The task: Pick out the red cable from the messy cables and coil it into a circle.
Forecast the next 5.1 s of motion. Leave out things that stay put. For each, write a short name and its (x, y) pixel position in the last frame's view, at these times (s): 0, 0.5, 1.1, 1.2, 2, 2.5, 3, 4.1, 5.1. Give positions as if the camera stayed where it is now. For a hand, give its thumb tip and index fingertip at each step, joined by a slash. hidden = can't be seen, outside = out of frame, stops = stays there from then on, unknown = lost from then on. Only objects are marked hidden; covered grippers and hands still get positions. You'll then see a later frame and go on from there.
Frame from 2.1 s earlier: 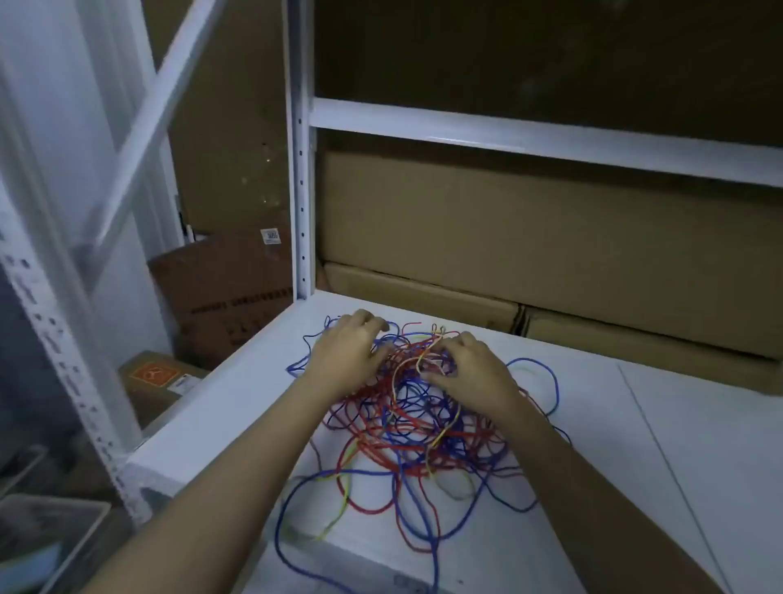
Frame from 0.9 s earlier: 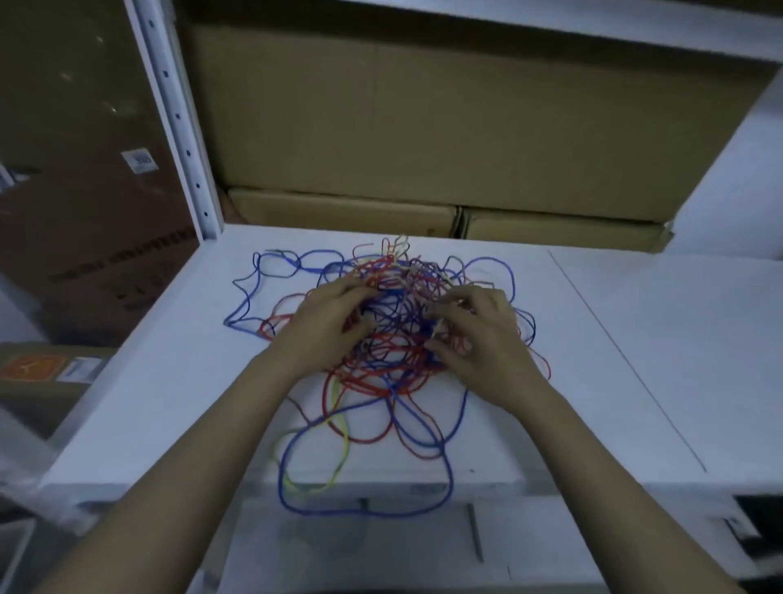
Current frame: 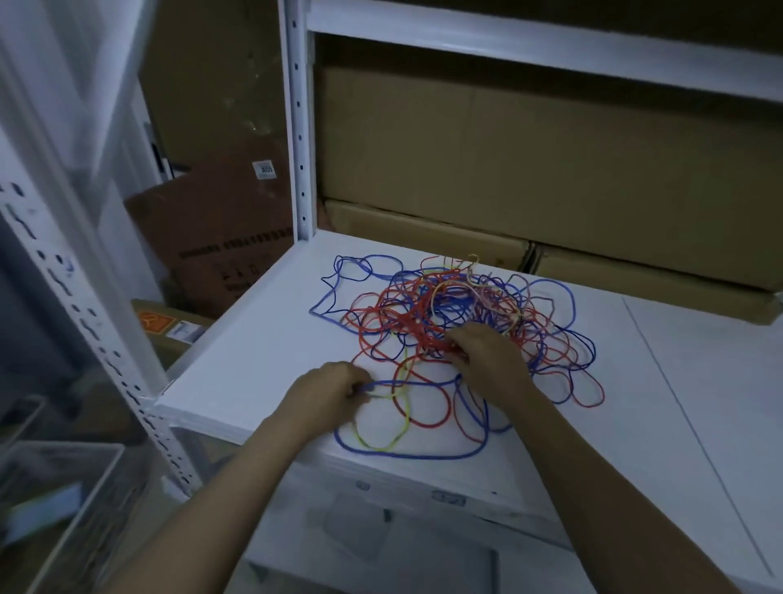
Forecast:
red cable: hidden (366, 322) (392, 201) (404, 198) (416, 146) outside (358, 181) (399, 185) (396, 229)
left hand: (366, 388)/(367, 384) (355, 351)/(345, 347) (368, 216)/(381, 234) (383, 213)/(394, 228) (397, 114)/(406, 116) (354, 44)/(372, 67) (349, 100)/(369, 94) (362, 202)/(373, 224) (386, 231)/(393, 254)
right hand: (446, 346)/(444, 331) (379, 305)/(399, 306) (411, 202)/(399, 207) (423, 205)/(412, 213) (415, 166)/(407, 167) outside (391, 216)/(380, 217) (435, 172)/(427, 184) (412, 214)/(406, 217)

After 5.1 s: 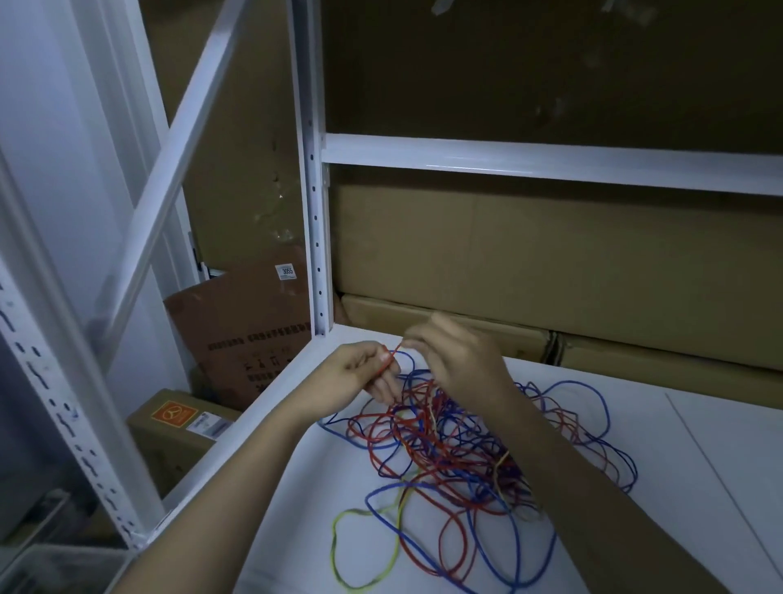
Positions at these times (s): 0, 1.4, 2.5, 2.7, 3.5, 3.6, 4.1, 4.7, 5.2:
red cable: (396, 350) (423, 363) (425, 224) (427, 144) (376, 267) (379, 285) (402, 356) (369, 355) (374, 369)
left hand: (388, 352)/(394, 376) (410, 351)/(408, 378) (377, 155)/(388, 179) (378, 164)/(391, 189) (365, 227)/(391, 223) (376, 253)/(394, 252) (400, 344)/(421, 366) (373, 357)/(383, 358) (381, 360)/(395, 382)
right hand: (411, 337)/(406, 339) (435, 380)/(462, 410) (450, 296)/(447, 319) (443, 229)/(439, 251) (442, 389)/(412, 370) (433, 384)/(402, 372) (441, 304)/(430, 307) (376, 432)/(380, 443) (385, 363)/(380, 383)

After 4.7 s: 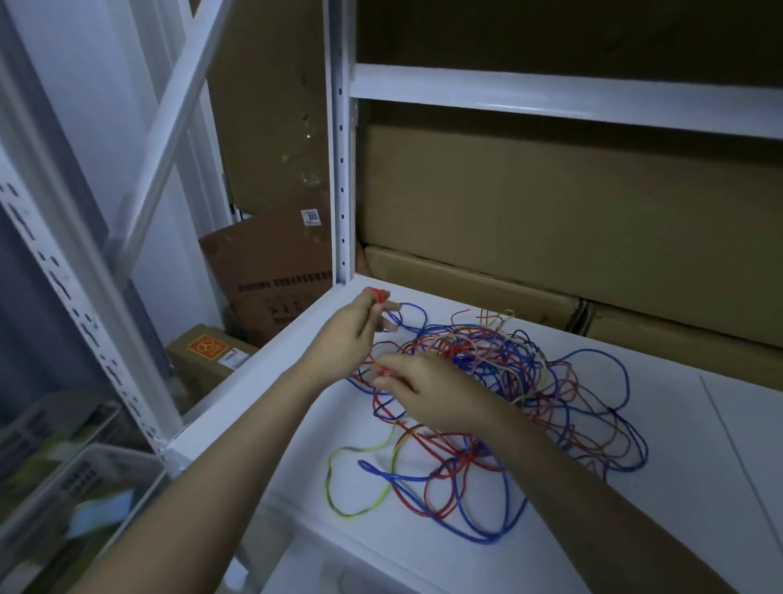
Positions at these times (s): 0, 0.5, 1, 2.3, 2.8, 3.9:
red cable: (377, 300) (377, 312) (379, 291) (416, 166) (411, 262) (418, 320)
left hand: (381, 303)/(392, 306) (383, 302)/(396, 326) (379, 296)/(387, 294) (405, 130)/(429, 121) (412, 251)/(424, 283) (411, 301)/(407, 332)
right hand: (377, 375)/(380, 386) (392, 308)/(384, 327) (388, 372)/(389, 392) (459, 237)/(440, 250) (436, 246)/(433, 247) (438, 322)/(429, 334)

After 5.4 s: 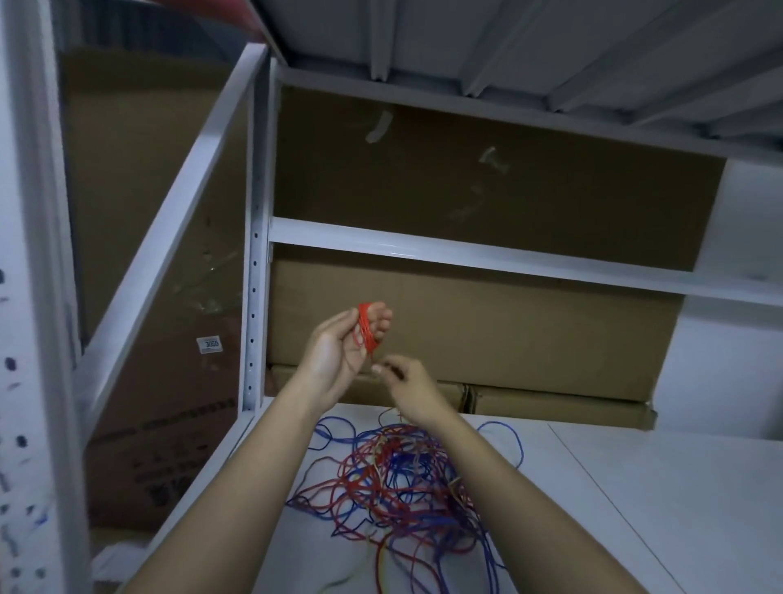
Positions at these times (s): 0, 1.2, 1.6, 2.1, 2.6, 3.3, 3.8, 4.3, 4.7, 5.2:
red cable: (367, 328) (344, 382) (383, 391) (378, 405) (324, 388) (398, 518) (369, 488) (361, 461) (331, 445) (338, 433)
left hand: (358, 310)/(384, 305) (332, 365)/(344, 382) (375, 383)/(387, 403) (374, 400)/(386, 419) (317, 379)/(326, 394) (396, 499)/(394, 523) (363, 475)/(358, 481) (355, 457)/(349, 471) (329, 445)/(327, 462) (335, 420)/(337, 451)
right hand: (373, 366)/(365, 375) (390, 454)/(406, 472) (420, 406)/(422, 424) (418, 359)/(415, 374) (396, 433)/(399, 436) (427, 558)/(420, 547) (468, 508)/(470, 506) (437, 448)/(435, 456) (434, 444)/(441, 412) (360, 436)/(361, 458)

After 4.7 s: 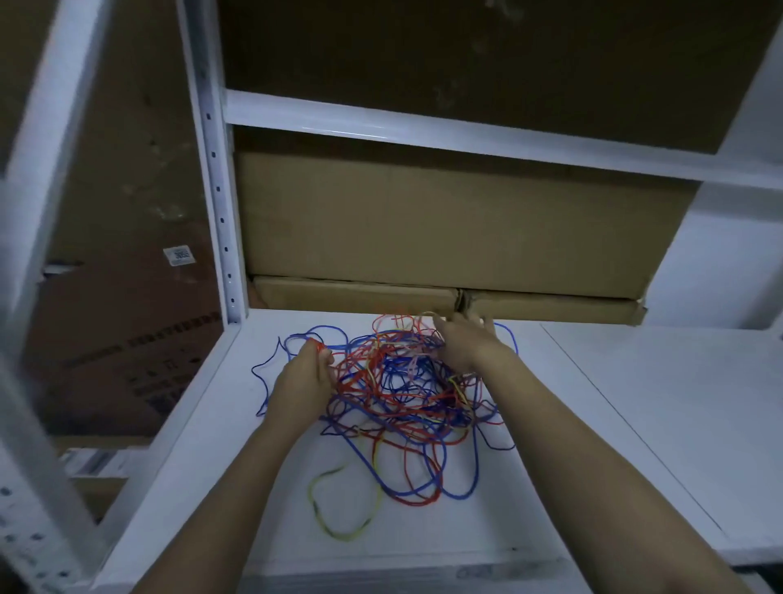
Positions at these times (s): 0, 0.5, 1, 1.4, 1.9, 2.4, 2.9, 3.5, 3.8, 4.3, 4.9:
red cable: (322, 350) (328, 338) (324, 326) (333, 322) (368, 368) (394, 331) (407, 342) (397, 323) (390, 303) (368, 303) (373, 313)
left hand: (320, 350)/(319, 367) (324, 324)/(328, 355) (314, 306)/(340, 307) (331, 310)/(347, 304) (371, 351)/(386, 371) (394, 326)/(404, 330) (409, 341)/(406, 351) (404, 320)/(391, 334) (399, 301)/(389, 321) (374, 296)/(372, 315) (367, 304)/(380, 329)
right hand: (431, 345)/(437, 314) (353, 340)/(355, 361) (348, 345)/(347, 359) (348, 386)/(356, 384) (402, 349)/(396, 362) (399, 384)/(395, 389) (418, 369)/(412, 369) (428, 318)/(422, 324) (423, 292)/(421, 297) (419, 312)/(415, 330) (433, 275)/(428, 277)

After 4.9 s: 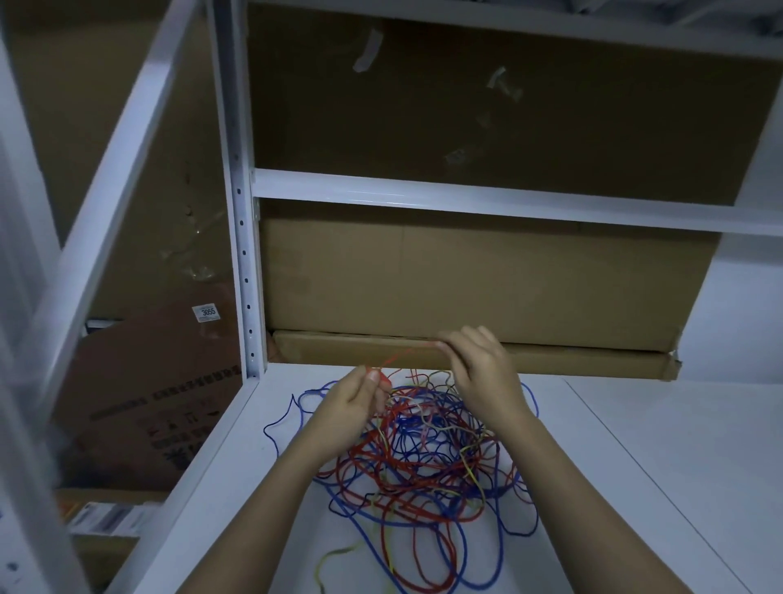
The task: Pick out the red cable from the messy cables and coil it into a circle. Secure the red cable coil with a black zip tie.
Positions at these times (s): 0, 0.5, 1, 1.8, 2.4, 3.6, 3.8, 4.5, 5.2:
red cable: (380, 377) (343, 378) (357, 398) (362, 423) (365, 425) (700, 463) outside outside outside
left hand: (374, 368)/(388, 393) (340, 366)/(360, 363) (360, 398)/(370, 409) (363, 407)/(379, 424) (361, 397)/(370, 417) (697, 435)/(697, 461) outside outside outside
right hand: (440, 339)/(435, 340) (375, 423)/(360, 413) (356, 416)/(373, 420) (374, 392)/(368, 415) (369, 389)/(369, 415) (705, 460)/(679, 440) outside outside outside

